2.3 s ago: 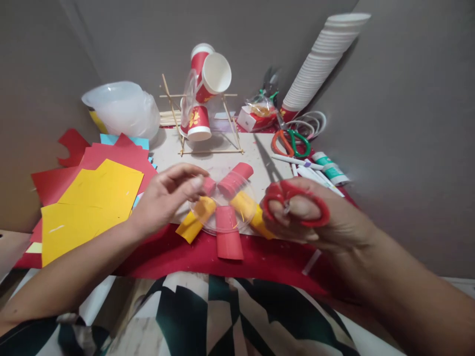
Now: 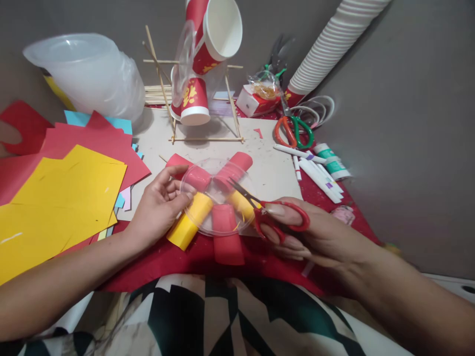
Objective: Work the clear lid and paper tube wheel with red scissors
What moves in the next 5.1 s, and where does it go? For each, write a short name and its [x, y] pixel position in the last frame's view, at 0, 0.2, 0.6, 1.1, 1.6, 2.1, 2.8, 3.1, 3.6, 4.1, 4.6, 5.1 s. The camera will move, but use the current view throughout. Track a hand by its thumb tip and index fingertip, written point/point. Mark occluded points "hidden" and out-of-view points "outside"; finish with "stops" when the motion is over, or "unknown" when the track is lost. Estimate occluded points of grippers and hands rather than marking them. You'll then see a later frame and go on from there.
red-handled scissors: [267, 211] [272, 200] [251, 206] [252, 264] hidden hidden [265, 178] [257, 176] [254, 176] [250, 172] [253, 174] [243, 167]
left hand: [196, 194]/[190, 171] [193, 191]/[187, 172] [212, 201]/[210, 176] unknown
right hand: [262, 208]/[282, 243] [265, 205]/[287, 234] [250, 227]/[300, 232] [252, 313]/[271, 264] unknown

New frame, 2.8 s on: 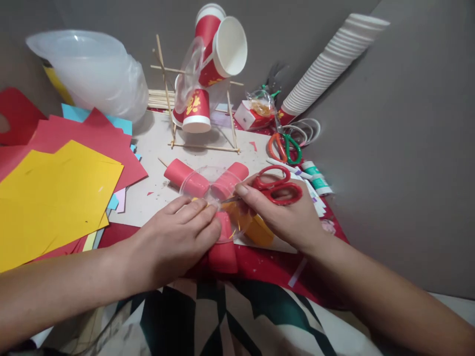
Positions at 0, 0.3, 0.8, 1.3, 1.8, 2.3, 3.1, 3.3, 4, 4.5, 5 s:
red-handled scissors: [263, 190] [255, 187] [252, 186] [249, 182] [250, 185] [241, 177] [241, 173] [246, 176] [249, 179] [248, 184] [243, 182]
left hand: [202, 236]/[217, 223] [211, 237]/[225, 215] [216, 237]/[228, 213] [210, 211]/[218, 201] [203, 194]/[184, 165] [204, 199]/[194, 171] [204, 203]/[199, 174] [204, 204]/[200, 174] [206, 201]/[200, 176] [208, 201]/[202, 176] [208, 204]/[204, 178]
right hand: [234, 186]/[245, 207] [231, 182]/[239, 198] [229, 182]/[236, 201] [227, 179]/[245, 199] [228, 181]/[237, 199] [222, 178]/[237, 194] [218, 171]/[231, 192] [224, 171]/[234, 192] [226, 175]/[237, 192] [225, 182]/[237, 199] [220, 187]/[229, 200]

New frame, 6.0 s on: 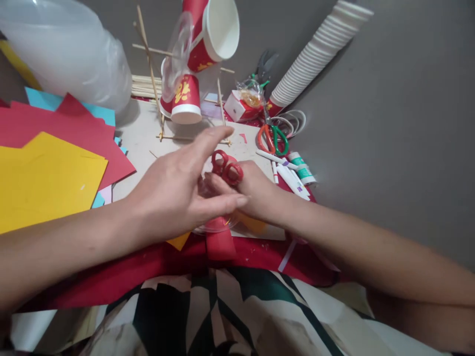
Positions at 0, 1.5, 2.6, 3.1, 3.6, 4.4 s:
red-handled scissors: [225, 172] [235, 186] [238, 176] [226, 171] [226, 175] [230, 183]
clear lid wheel with red and yellow paper tubes: [214, 215] [214, 215] [207, 199] stops
left hand: [236, 195]/[231, 135] [240, 196]/[252, 182] [207, 228]/[213, 208] [205, 228]/[210, 213] stops
right hand: [208, 177]/[222, 187] [226, 201]/[217, 186] [216, 186]/[218, 196] [212, 186]/[210, 191] [211, 191]/[212, 194] [212, 190]/[215, 199]

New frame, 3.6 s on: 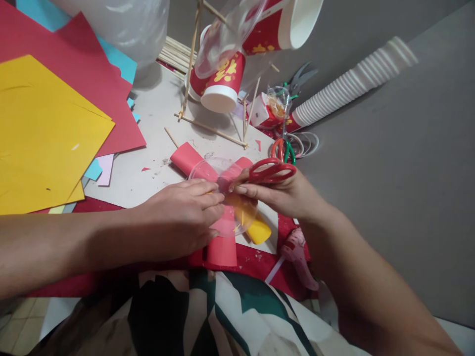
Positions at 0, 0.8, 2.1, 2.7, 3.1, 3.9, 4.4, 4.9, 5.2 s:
red-handled scissors: [258, 176] [260, 186] [255, 175] [259, 183] [251, 193] [244, 192] [249, 186] [248, 177] [247, 181]
left hand: [216, 228]/[221, 214] [218, 228]/[222, 212] [215, 228]/[222, 213] [216, 230]/[223, 210] [216, 235]/[224, 209] [208, 231]/[228, 207] [210, 233]/[224, 211] [205, 232]/[226, 208] [209, 233]/[226, 207]
right hand: [235, 189]/[233, 192] [235, 188]/[235, 199] [232, 192]/[232, 196] [233, 187]/[234, 199] [229, 194]/[230, 205] [235, 194]/[233, 207] [234, 185]/[239, 203] [238, 173]/[232, 186] [234, 175]/[234, 189]

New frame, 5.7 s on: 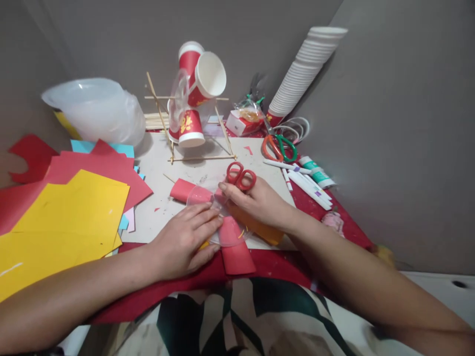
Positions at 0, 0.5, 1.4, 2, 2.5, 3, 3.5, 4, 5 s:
red-handled scissors: [237, 180] [240, 191] [229, 197] [235, 187] [232, 199] [244, 192] [247, 194] [240, 191] [242, 194]
left hand: [217, 247]/[224, 222] [218, 246]/[224, 223] [221, 246]/[225, 226] [220, 246]/[226, 224] [221, 245]/[225, 226] [195, 208]/[195, 190] [200, 214]/[198, 190] [208, 217]/[209, 199] [210, 217]/[212, 200]
right hand: [219, 185]/[235, 199] [222, 198]/[235, 209] [214, 210]/[225, 215] [212, 197]/[229, 207] [216, 209]/[227, 215] [220, 197]/[235, 210] [229, 206]/[230, 207] [223, 203]/[227, 208] [222, 204]/[232, 210]

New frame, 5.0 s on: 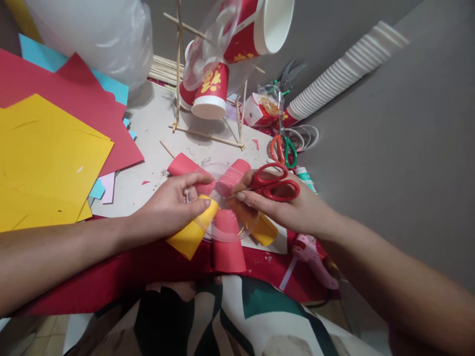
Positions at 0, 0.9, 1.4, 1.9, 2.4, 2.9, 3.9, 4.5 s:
red-handled scissors: [263, 186] [256, 196] [249, 185] [263, 178] [244, 186] [255, 188] [254, 201] [253, 182]
right hand: [234, 193]/[243, 202] [233, 198]/[237, 205] [230, 199]/[231, 204] [231, 192]/[237, 198] [231, 200]/[234, 208] [231, 194]/[233, 200] [229, 200]/[230, 206] [229, 195]/[229, 198]

